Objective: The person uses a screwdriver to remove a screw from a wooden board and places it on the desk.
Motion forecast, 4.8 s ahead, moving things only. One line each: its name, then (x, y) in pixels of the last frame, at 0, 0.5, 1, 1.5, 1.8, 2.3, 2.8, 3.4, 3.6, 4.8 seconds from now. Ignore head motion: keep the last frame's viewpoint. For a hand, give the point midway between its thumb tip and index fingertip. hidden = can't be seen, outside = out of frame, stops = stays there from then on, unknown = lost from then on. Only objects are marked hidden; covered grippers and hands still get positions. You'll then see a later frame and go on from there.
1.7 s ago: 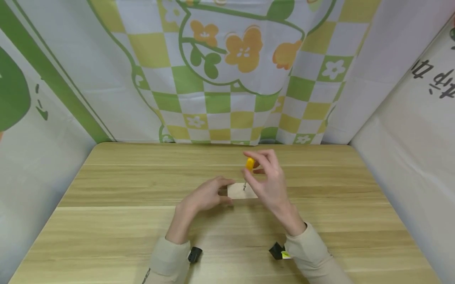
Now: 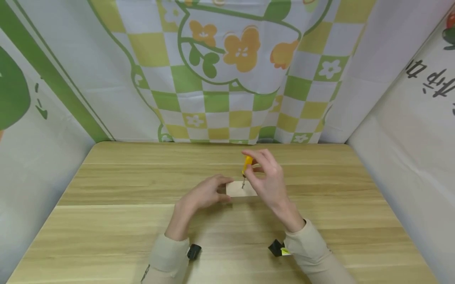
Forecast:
yellow-handled screwdriver: (247, 166) (247, 167) (248, 168) (250, 167) (252, 167) (254, 167) (260, 166) (268, 166) (272, 168) (285, 180)
right hand: (238, 160) (238, 159) (237, 160) (243, 159) (246, 160) (249, 161) (256, 159) (263, 161) (266, 164) (279, 180)

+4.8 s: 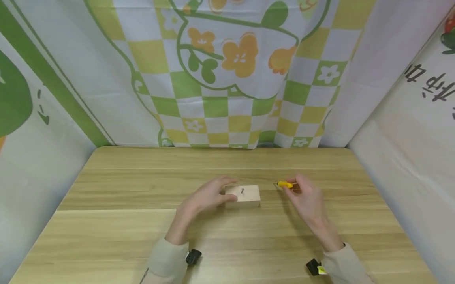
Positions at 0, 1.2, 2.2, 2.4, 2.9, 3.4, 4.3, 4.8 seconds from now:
yellow-handled screwdriver: (284, 185) (281, 199) stops
small metal screw: (242, 191) hidden (244, 187) (242, 189) (230, 188) (220, 190) (208, 204) (209, 207)
left hand: (231, 188) (239, 189) (240, 186) (237, 184) (226, 183) (217, 184) (205, 196) (207, 201)
right hand: (278, 184) (272, 202) (270, 205) stops

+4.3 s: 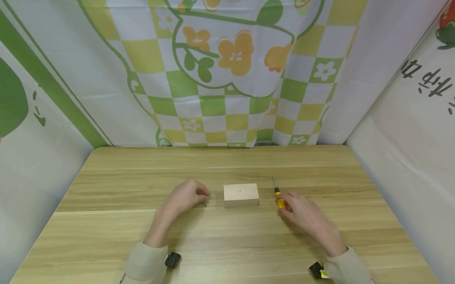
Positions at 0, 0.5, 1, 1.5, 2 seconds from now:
small metal screw: (206, 203) (207, 207) (213, 213) (220, 219) (223, 219)
left hand: (203, 195) (206, 200) (211, 206) (218, 212) (219, 212)

